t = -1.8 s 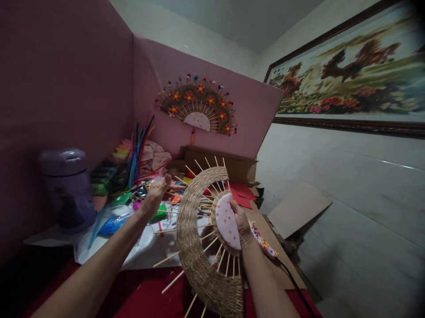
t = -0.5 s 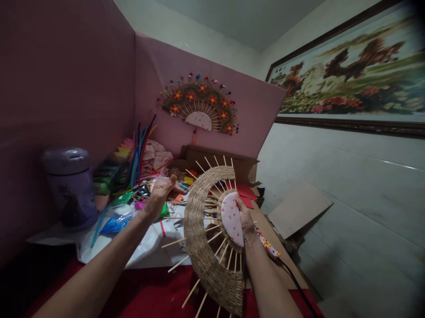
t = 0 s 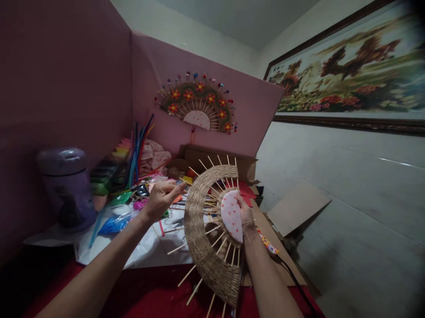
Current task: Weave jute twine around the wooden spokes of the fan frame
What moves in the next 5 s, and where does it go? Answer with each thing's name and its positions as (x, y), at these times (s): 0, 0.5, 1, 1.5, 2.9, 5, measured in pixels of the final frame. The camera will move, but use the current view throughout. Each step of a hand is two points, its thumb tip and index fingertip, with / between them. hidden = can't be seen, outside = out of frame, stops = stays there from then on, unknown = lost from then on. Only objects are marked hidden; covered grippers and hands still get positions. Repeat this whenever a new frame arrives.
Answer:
woven fan frame with wooden spokes: (213, 226) (213, 224) (214, 224) (217, 221) (219, 212) (226, 204)
jute twine strand: (184, 187) (184, 190) (187, 192) (181, 186) (189, 188) (197, 198)
left hand: (184, 186)/(186, 196) (185, 191)/(184, 193) (187, 194)/(186, 197) (174, 178)/(186, 194) (188, 191)/(187, 193) (197, 200)/(197, 203)
right hand: (234, 194)/(228, 196) (237, 192)/(226, 192) (238, 192)/(228, 192) (241, 192)/(232, 192) (251, 191)/(239, 190) (257, 193)/(245, 191)

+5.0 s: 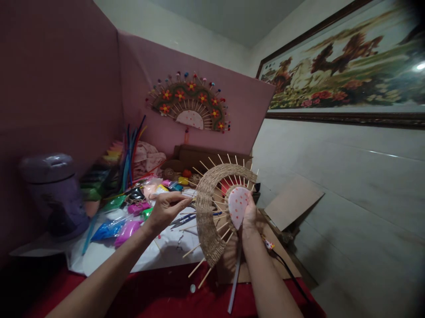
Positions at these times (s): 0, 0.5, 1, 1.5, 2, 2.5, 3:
woven fan frame with wooden spokes: (222, 203) (222, 203) (221, 202) (224, 199) (226, 199) (226, 197) (229, 196)
jute twine strand: (191, 199) (190, 199) (191, 201) (192, 202) (194, 200) (193, 201) (197, 206)
left hand: (191, 201)/(191, 204) (189, 199)/(188, 211) (192, 203)/(192, 206) (192, 204)/(190, 206) (191, 203)/(193, 213) (191, 200)/(187, 219) (197, 208)/(200, 210)
right hand: (251, 190)/(240, 189) (250, 191)/(240, 189) (250, 192)/(239, 190) (254, 192)/(242, 190) (254, 195)/(245, 192) (253, 196)/(244, 192) (258, 196)/(247, 193)

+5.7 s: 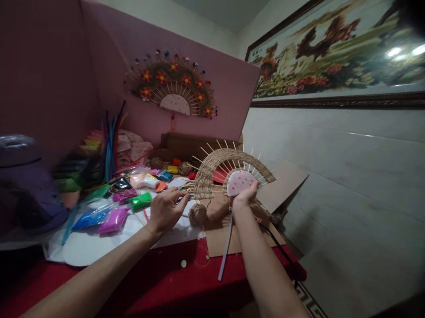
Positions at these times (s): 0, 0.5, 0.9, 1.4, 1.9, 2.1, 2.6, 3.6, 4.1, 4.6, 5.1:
woven fan frame with wooden spokes: (230, 172) (228, 171) (227, 170) (226, 169) (227, 169) (227, 169) (227, 170) (223, 172) (222, 173) (219, 175) (217, 176)
jute twine strand: (189, 194) (188, 195) (189, 195) (186, 192) (187, 192) (187, 193) (185, 189) (177, 189) (176, 189) (175, 187) (179, 193)
left hand: (188, 195)/(188, 196) (189, 197)/(187, 199) (187, 196)/(188, 197) (183, 194)/(184, 196) (186, 196)/(188, 195) (188, 195)/(190, 194) (186, 190)/(186, 194) (181, 188)/(179, 191) (178, 188)/(172, 193) (175, 187)/(172, 189) (188, 194)/(185, 199)

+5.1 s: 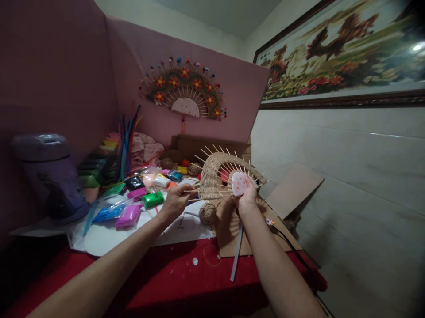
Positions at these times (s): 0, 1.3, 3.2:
woven fan frame with wooden spokes: (227, 176) (232, 173) (220, 183)
jute twine strand: (190, 191) (198, 194) (185, 182)
left hand: (199, 192)/(196, 197) (202, 191)/(199, 206) (186, 184)/(182, 186)

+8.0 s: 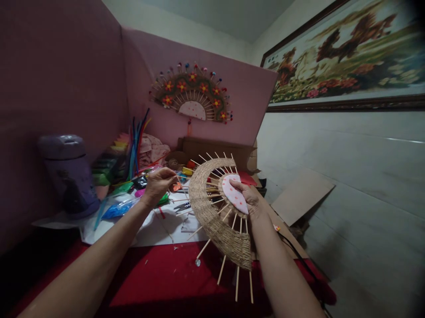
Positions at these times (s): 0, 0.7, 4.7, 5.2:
woven fan frame with wooden spokes: (217, 205) (213, 207) (241, 164) (233, 162)
left hand: (181, 176)/(176, 176) (187, 181)/(181, 183) (228, 188)/(233, 199) (218, 176)/(222, 174)
right hand: (229, 183)/(224, 182) (229, 180)/(221, 182) (243, 178)/(223, 180) unknown

